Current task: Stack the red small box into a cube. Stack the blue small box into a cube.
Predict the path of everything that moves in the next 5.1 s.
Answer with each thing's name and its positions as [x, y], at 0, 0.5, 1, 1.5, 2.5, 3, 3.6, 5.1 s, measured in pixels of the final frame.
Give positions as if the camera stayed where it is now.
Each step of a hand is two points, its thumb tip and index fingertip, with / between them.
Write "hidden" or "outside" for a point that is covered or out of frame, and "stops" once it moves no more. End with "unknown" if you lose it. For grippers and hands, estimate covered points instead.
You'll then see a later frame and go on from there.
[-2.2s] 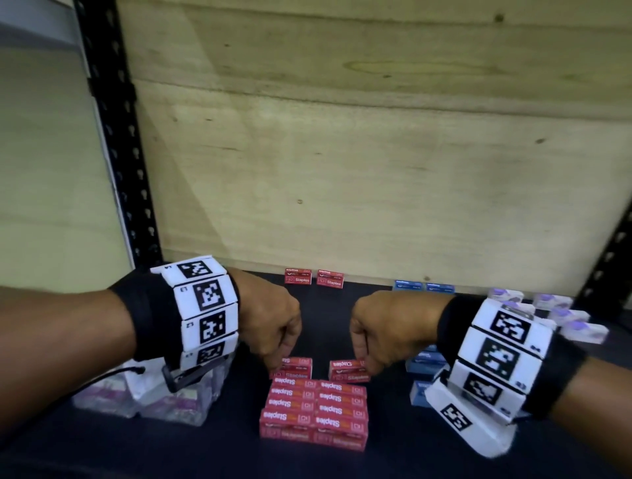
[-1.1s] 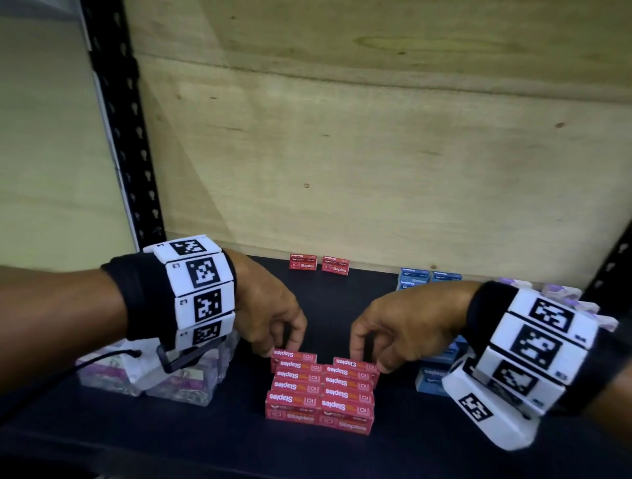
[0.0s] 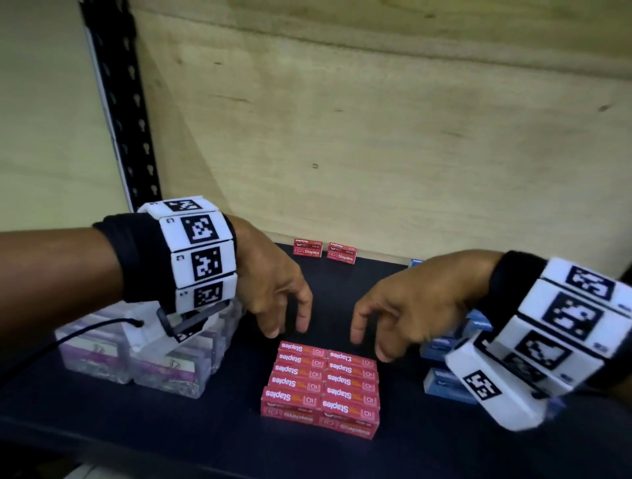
red staples box: [307, 248] [307, 248] [309, 248] [310, 258] [297, 328] [291, 345] [304, 345] hidden
red staples box: [342, 253] [342, 253] [341, 252] [343, 251] [356, 337] [366, 360] [356, 354] hidden
left hand: [282, 334]/[305, 329] [302, 239]/[308, 227] [295, 230]/[303, 240] [303, 264]/[310, 252] [302, 311]/[304, 318] [275, 330]/[296, 337] [287, 336]/[319, 337] [474, 395]/[468, 363]
right hand: [379, 357]/[353, 346] [359, 246]/[362, 238] [356, 249]/[354, 246] [356, 243]/[353, 240] [381, 324]/[376, 330] [385, 361]/[381, 359] [376, 361]/[363, 355] [562, 419]/[541, 386]

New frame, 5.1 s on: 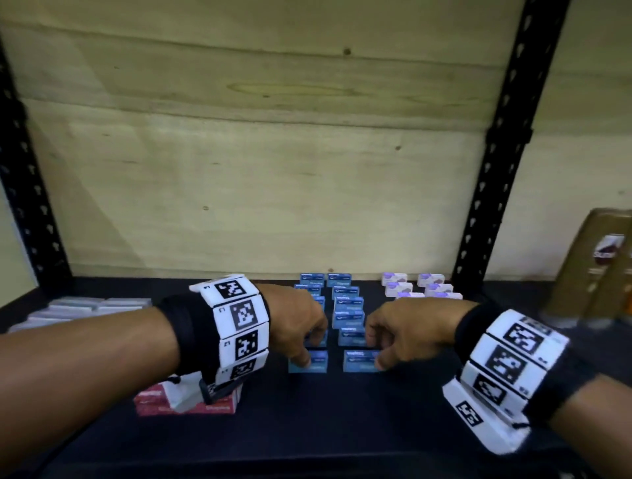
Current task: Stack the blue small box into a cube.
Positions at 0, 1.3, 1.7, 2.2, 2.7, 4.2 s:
blue staples box: [308, 361] [320, 399] stops
blue staples box: [361, 361] [368, 402] stops
blue staples box: [317, 339] [317, 339] [317, 339] [317, 339] [317, 339] [303, 383]
blue staples box: [353, 338] [353, 338] [353, 338] [353, 338] [353, 338] [376, 385]
left hand: [313, 362]/[317, 341] [319, 403]/[322, 380] [317, 400]/[322, 380] [319, 404]/[320, 376] [319, 339]/[312, 326] [296, 386]/[297, 374]
right hand: [374, 365]/[367, 346] [374, 410]/[371, 402] [373, 405]/[367, 398] [372, 405]/[366, 393] [380, 345]/[379, 339] [393, 391]/[388, 380]

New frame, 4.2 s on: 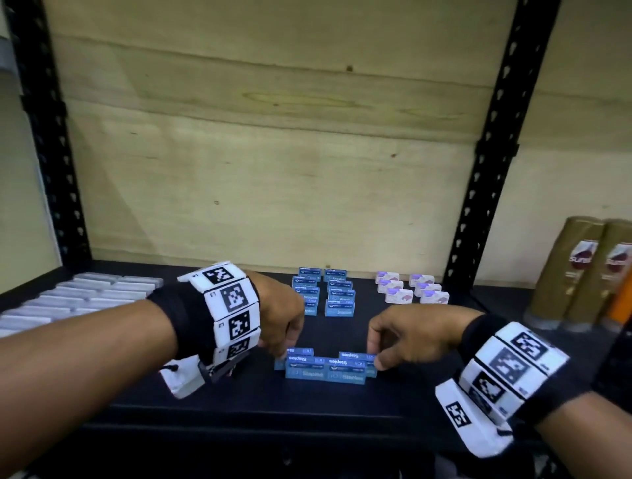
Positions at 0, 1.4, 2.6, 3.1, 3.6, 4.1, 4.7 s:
blue staples box: [293, 357] [311, 355] [307, 358] [307, 358] [307, 358] [314, 355] [308, 355]
blue staples box: [358, 360] [346, 357] stops
blue staples box: [309, 307] [309, 307] [302, 315] [300, 345] [302, 349] [315, 348] [309, 349]
blue staples box: [339, 308] [339, 308] [339, 314] [348, 343] [357, 352] [346, 349] [347, 349]
left hand: [286, 355]/[288, 347] [314, 377]/[318, 347] [295, 312]/[291, 305] [293, 350]/[291, 336] [287, 381]/[306, 348] [311, 380]/[318, 349] [310, 293]/[309, 277]
right hand: [372, 365]/[369, 357] [341, 384]/[334, 349] [346, 316]/[351, 310] [357, 348]/[360, 337] [367, 381]/[349, 346] [345, 385]/[335, 355] [348, 299]/[350, 286]

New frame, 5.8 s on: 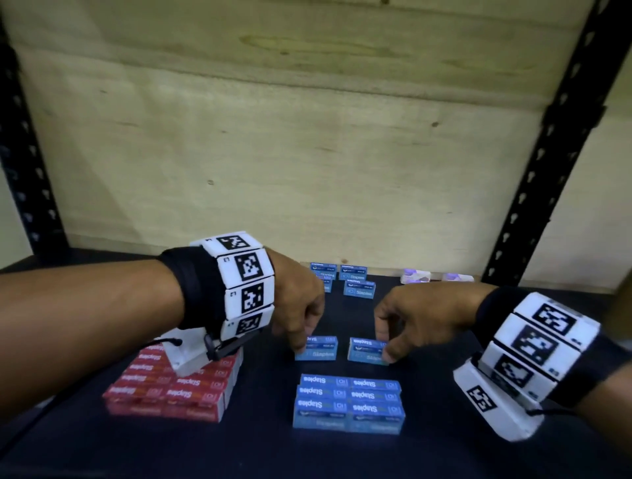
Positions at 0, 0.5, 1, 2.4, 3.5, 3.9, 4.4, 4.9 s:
blue staples box: [316, 349] [314, 373] [323, 372] stops
blue staples box: [368, 352] [388, 378] [380, 378] [372, 377] stops
blue staples box: [324, 284] [324, 284] [324, 284] [324, 284] [319, 284] [314, 291] [312, 345] [306, 366]
blue staples box: [359, 288] [359, 288] [359, 288] [359, 288] [357, 288] [357, 292] [377, 349] [388, 372]
left hand: [308, 347]/[304, 335] [282, 392]/[311, 362] [305, 444]/[328, 380] [313, 426]/[339, 348] [312, 281]/[308, 270] [308, 286]/[297, 281] [307, 337]/[299, 333] [287, 356]/[304, 354]
right hand: [379, 361]/[380, 346] [413, 410]/[386, 372] [380, 454]/[366, 388] [380, 432]/[354, 365] [376, 292]/[377, 288] [369, 292]/[372, 294] [390, 352]/[388, 342] [409, 382]/[391, 371]

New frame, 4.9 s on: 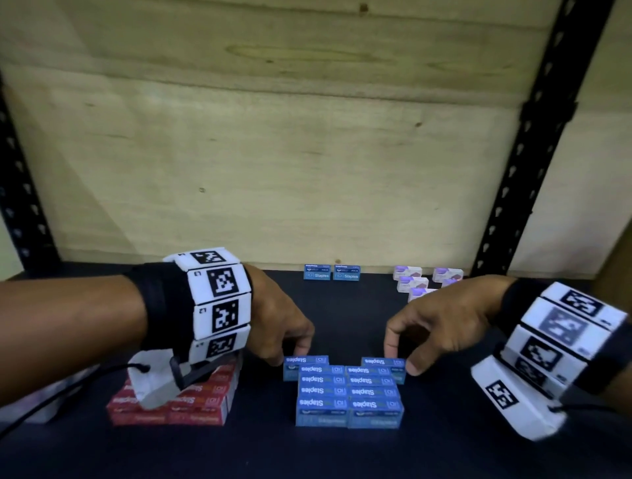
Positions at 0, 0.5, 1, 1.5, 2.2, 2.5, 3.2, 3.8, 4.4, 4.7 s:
blue staples box: [305, 365] [314, 365] [321, 361] stops
blue staples box: [384, 366] [378, 365] [367, 362] stops
blue staples box: [317, 272] [317, 272] [317, 272] [317, 272] [317, 272] [317, 271] [321, 326] [314, 355] [322, 352] [321, 353]
blue staples box: [347, 273] [347, 273] [347, 273] [347, 273] [347, 273] [345, 273] [363, 330] [373, 357] [366, 353] [364, 355]
left hand: [286, 357]/[303, 354] [296, 361]/[313, 361] [305, 364]/[326, 358] [304, 363]/[329, 358] [308, 266]/[308, 255] [306, 267]/[307, 262] [311, 317]/[309, 316] [295, 348]/[311, 345] [308, 351]/[324, 347] [357, 296]/[357, 290]
right hand: [405, 375]/[388, 365] [397, 365]/[379, 365] [384, 368]/[367, 368] [385, 368]/[368, 366] [357, 272]/[364, 261] [353, 271]/[356, 266] [372, 331]/[371, 323] [395, 357]/[376, 355] [387, 353]/[367, 350] [438, 287]/[429, 284]

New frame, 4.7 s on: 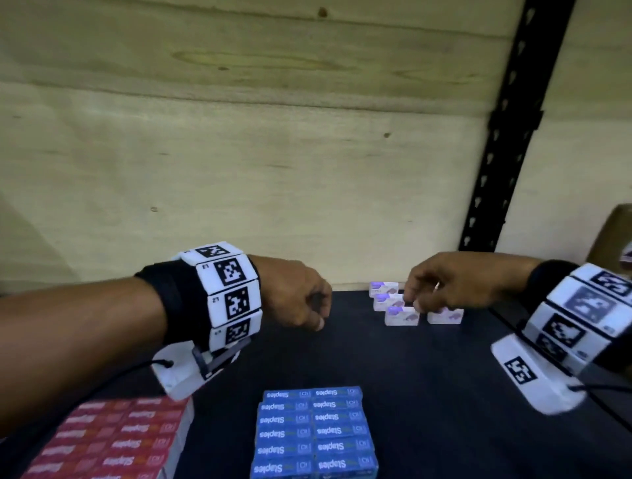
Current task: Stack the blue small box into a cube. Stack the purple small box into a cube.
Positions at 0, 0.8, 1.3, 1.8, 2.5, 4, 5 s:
small purple and white box: [402, 316] [409, 321] [454, 401] [474, 439] stops
small purple and white box: [445, 316] [447, 314] [501, 399] [533, 441] [526, 441] stops
small purple and white box: [388, 301] [388, 301] [388, 301] [388, 301] [388, 301] [391, 302] [408, 358]
small purple and white box: hidden [436, 303] [436, 303] [436, 303] [436, 303] [435, 302] [467, 349]
left hand: [327, 324]/[328, 316] [407, 316]/[398, 307] [455, 392]/[441, 379] [476, 434]/[451, 427] [478, 438]/[455, 427] [403, 299]/[392, 282] [409, 347]/[409, 334]
right hand: [414, 308]/[405, 305] [460, 317]/[459, 311] [518, 398]/[518, 396] [549, 444]/[537, 427] [543, 447]/[529, 429] [454, 299]/[446, 286] [488, 348]/[479, 335]

